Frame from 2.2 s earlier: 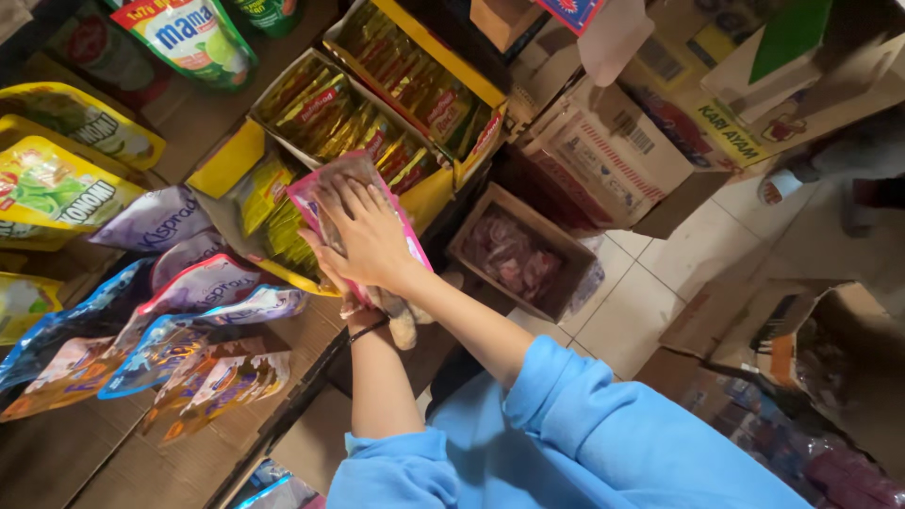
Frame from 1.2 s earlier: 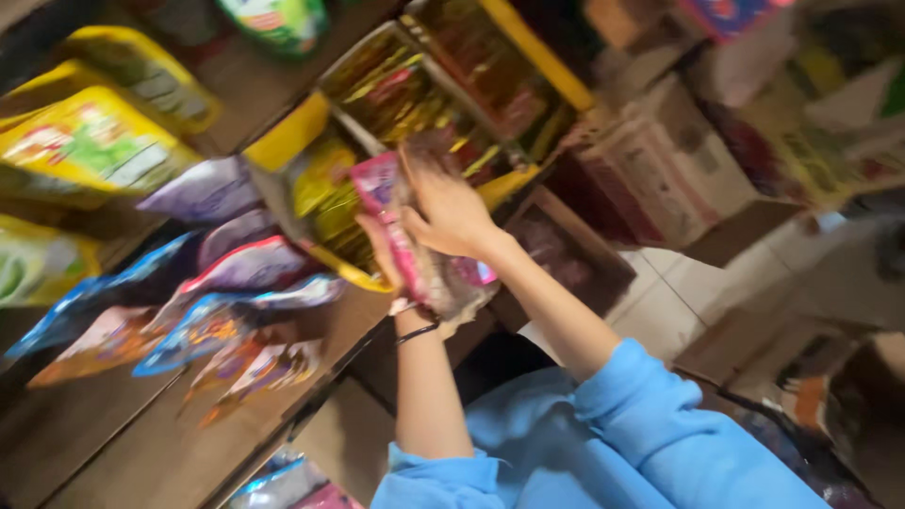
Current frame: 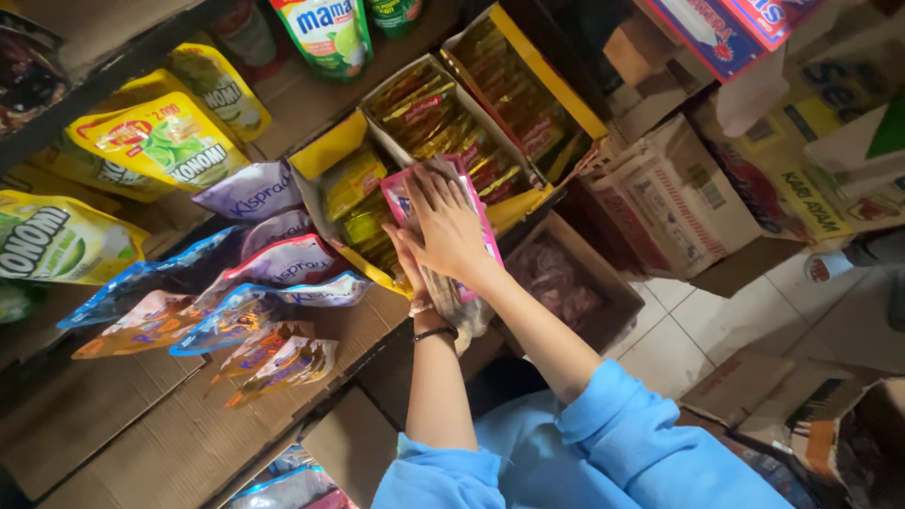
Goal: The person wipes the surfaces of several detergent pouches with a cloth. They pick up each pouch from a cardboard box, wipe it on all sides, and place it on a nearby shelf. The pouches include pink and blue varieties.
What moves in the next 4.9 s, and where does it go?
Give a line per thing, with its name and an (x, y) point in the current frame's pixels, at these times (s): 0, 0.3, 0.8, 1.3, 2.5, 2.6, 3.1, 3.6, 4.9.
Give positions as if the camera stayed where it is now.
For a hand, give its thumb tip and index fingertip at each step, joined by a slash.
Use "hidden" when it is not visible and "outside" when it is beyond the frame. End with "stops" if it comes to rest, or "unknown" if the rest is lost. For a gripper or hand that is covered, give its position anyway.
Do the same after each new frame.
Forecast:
pink Rapika pouch: (441, 229) (440, 237) (436, 233) (443, 294) (378, 417) (360, 440) (299, 475) (248, 503) (178, 413)
beige wiping cloth: (450, 283) (451, 284) (494, 265) (480, 371) (431, 462) (422, 483) (402, 490) (377, 478) (321, 458)
left hand: (387, 229)/(416, 196) (384, 227)/(424, 193) (397, 221)/(434, 199) (407, 281)/(432, 251) (361, 428)/(350, 395) (349, 440)/(338, 406) (292, 481)/(272, 461) outside (169, 409)/(156, 398)
right hand: (403, 233)/(410, 175) (408, 236)/(430, 175) (449, 270)/(476, 227) (498, 335)/(507, 295) (430, 393)/(411, 399) (411, 415)/(393, 429) (390, 440)/(375, 437) (351, 413)/(343, 417) (265, 433)/(255, 407)

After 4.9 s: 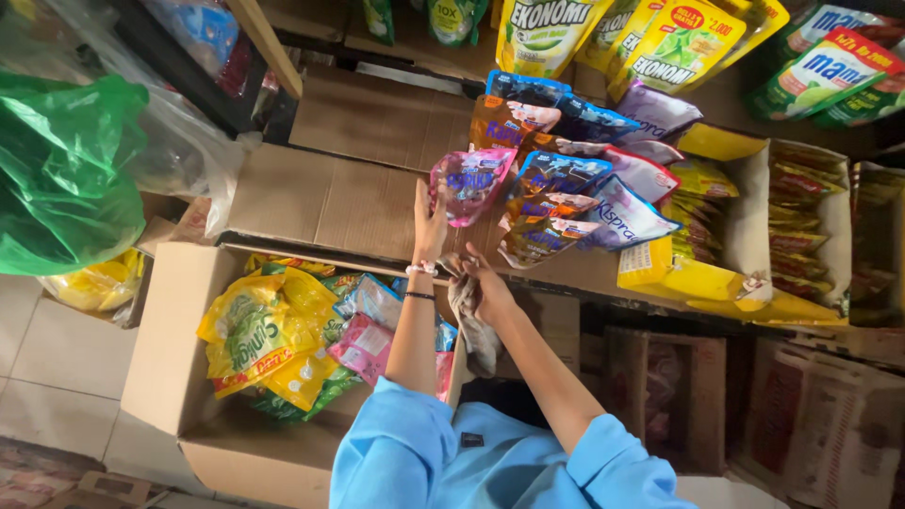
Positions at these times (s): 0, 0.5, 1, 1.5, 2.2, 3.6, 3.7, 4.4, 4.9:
pink Rapika pouch: (471, 184) (493, 168) (508, 163) (521, 158) stops
beige wiping cloth: (470, 311) (469, 306) (475, 303) (472, 277) (445, 306) (458, 313) (458, 312) (430, 314) (428, 314)
blue Kispray pouch: (378, 301) (378, 301) (378, 301) (378, 301) (378, 301) (378, 301) (378, 301) (432, 338) (437, 369)
left hand: (446, 176)/(426, 162) (469, 153)/(456, 136) (487, 157)/(480, 139) (476, 272)/(469, 259) (418, 314)/(417, 304) (453, 328)/(431, 311) (451, 320)/(433, 310) (414, 336)/(417, 318) (397, 354)/(397, 365)
right hand: (462, 256)/(463, 234) (471, 264)/(468, 246) (472, 262)/(469, 243) (484, 268)/(476, 254) (461, 342)/(459, 310) (465, 328)/(465, 302) (466, 327)/(467, 302) (461, 336)/(432, 318) (447, 328)/(419, 300)

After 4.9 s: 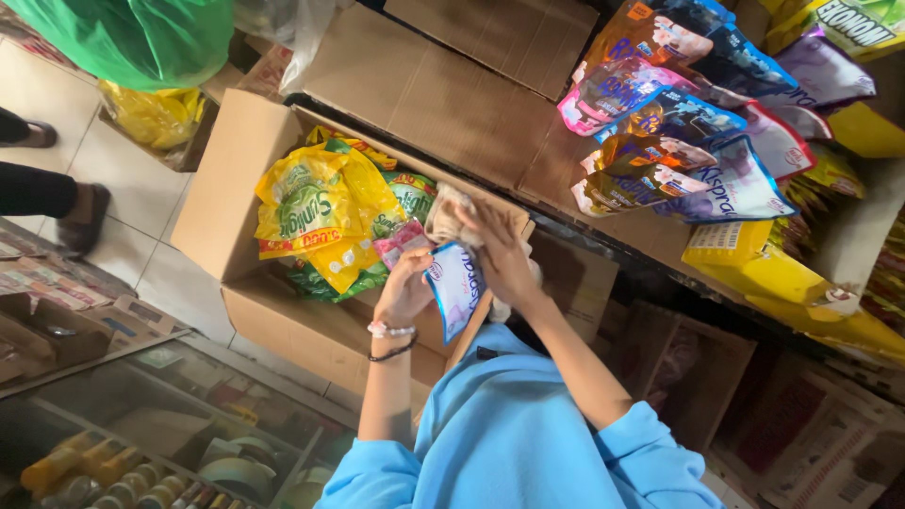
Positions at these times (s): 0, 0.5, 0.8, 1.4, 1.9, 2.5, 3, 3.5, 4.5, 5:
beige wiping cloth: (467, 229) (470, 214) (482, 219) (539, 264) (556, 260) (655, 304) (763, 341) (833, 359) (787, 260) (832, 222)
blue Kispray pouch: (455, 287) (454, 276) (453, 275) (503, 250) (469, 238) (547, 243) (644, 274) (735, 305) (814, 237) (775, 260)
left hand: (424, 260)/(422, 270) (421, 231)/(431, 225) (441, 232)/(460, 229) (472, 241)/(492, 229) (460, 235)/(495, 223) (553, 232)/(591, 233) (628, 251)/(656, 263) (716, 275)/(742, 292) (777, 214)/(797, 225) (781, 207)/(806, 220)
right hand: (480, 248)/(462, 212) (491, 241)/(490, 252) (499, 245)/(492, 253) (540, 241)/(513, 250) (570, 273)/(572, 266) (690, 308)/(675, 281) (768, 368)/(763, 326) (781, 356)/(795, 340) (769, 281)/(780, 267) (842, 230)/(864, 213)

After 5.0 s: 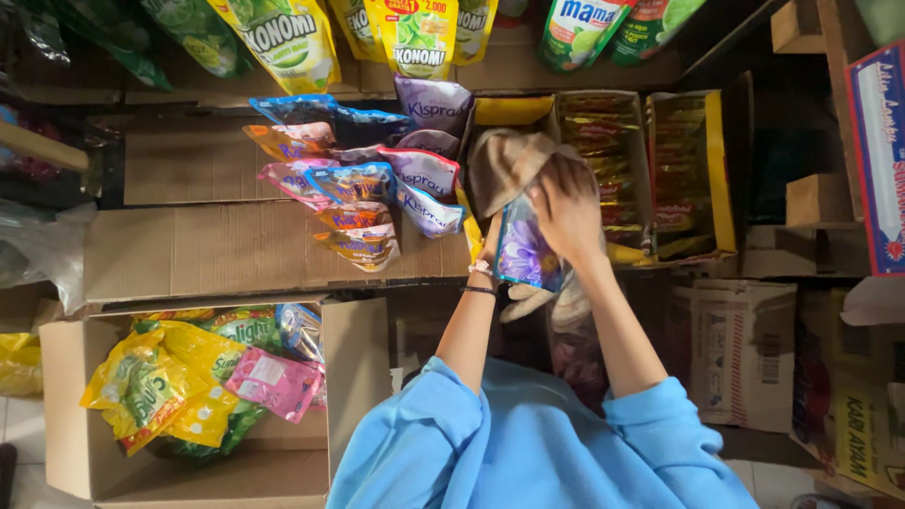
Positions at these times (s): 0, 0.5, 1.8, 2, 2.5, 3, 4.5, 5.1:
beige wiping cloth: (526, 191) (532, 195) (505, 272) (510, 284) (543, 273) (550, 230) (536, 236) (552, 234)
blue Kispray pouch: (530, 233) (529, 233) (543, 207) (542, 213) (544, 208) (512, 236) (545, 187) (504, 253)
left hand: (512, 188)/(536, 187) (518, 199)/(532, 188) (499, 203)/(520, 192) (506, 212)/(530, 204) (516, 198)/(538, 188) (512, 207)/(536, 182) (500, 201)/(531, 187) (511, 185)/(539, 183)
right hand: (535, 194)/(543, 171) (512, 185)/(527, 151) (510, 301)/(507, 282) (525, 314)/(526, 300) (531, 272)/(536, 265) (521, 188)/(548, 160) (490, 241)/(509, 214) (499, 175)/(525, 151)

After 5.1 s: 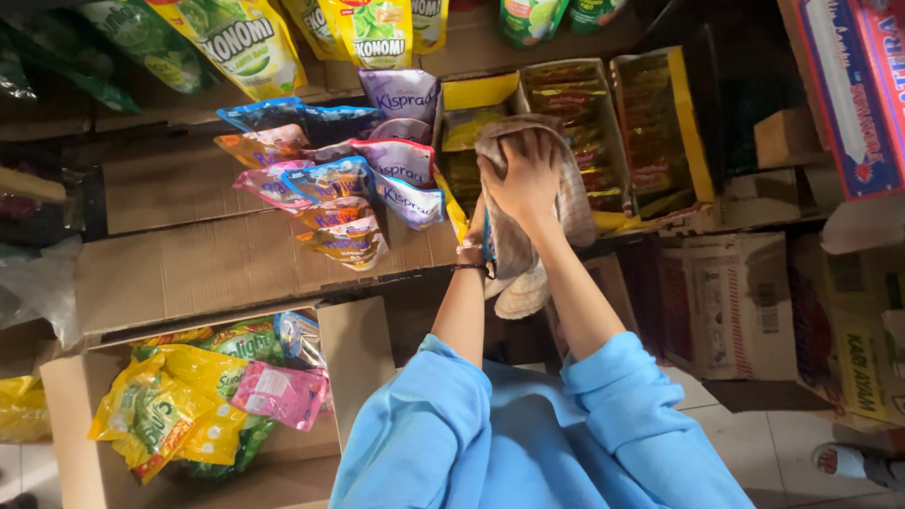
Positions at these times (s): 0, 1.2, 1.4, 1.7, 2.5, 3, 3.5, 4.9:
beige wiping cloth: (534, 205) (527, 255) (539, 257) (498, 325) (647, 284) (536, 225) (541, 202) (519, 273)
blue Kispray pouch: (492, 233) (517, 191) (530, 215) (541, 230) (522, 193) (520, 168) (505, 230) (521, 190)
left hand: (490, 165)/(518, 160) (507, 187)/(535, 186) (517, 216)/(533, 186) (518, 226)/(511, 198) (491, 164)/(529, 168) (495, 175)/(516, 162) (480, 170)/(516, 170) (485, 166)/(522, 164)
right hand: (475, 153)/(497, 126) (493, 258)/(535, 228) (514, 260)/(526, 237) (559, 280)/(532, 256) (721, 294)/(708, 256) (481, 240)/(506, 205) (475, 191)/(502, 153) (504, 287)/(507, 273)

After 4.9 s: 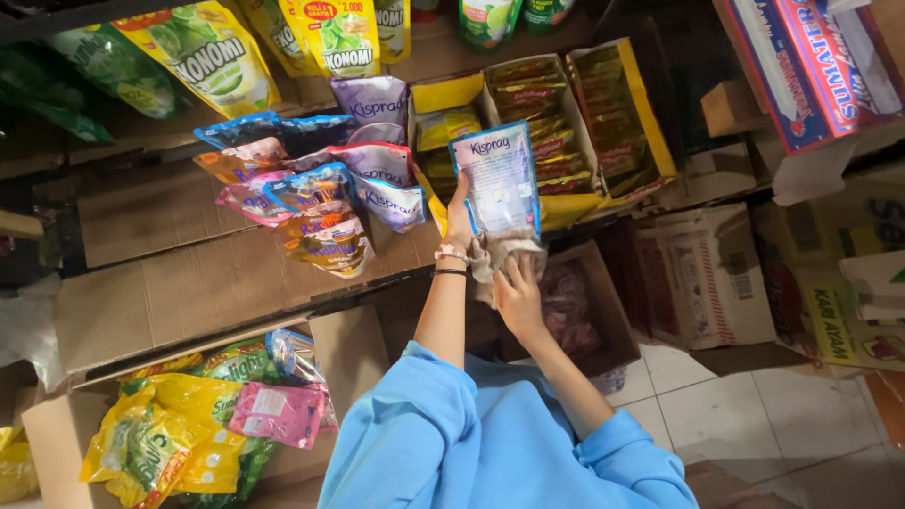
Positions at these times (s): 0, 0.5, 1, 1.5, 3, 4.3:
beige wiping cloth: (505, 264) (522, 263) (507, 209) (524, 219) (530, 262) (546, 261)
blue Kispray pouch: (498, 184) (496, 190) (494, 167) (480, 186) (498, 190) (508, 202)
left hand: (461, 164)/(496, 160) (467, 168)/(508, 171) (444, 164)/(494, 158) (466, 170)/(494, 171) (499, 201)/(501, 188) (535, 240)/(534, 214)
right hand: (491, 279)/(493, 265) (530, 274)/(533, 251) (475, 216)/(479, 192) (493, 158)/(514, 134) (530, 259)/(529, 245) (538, 266)/(554, 240)

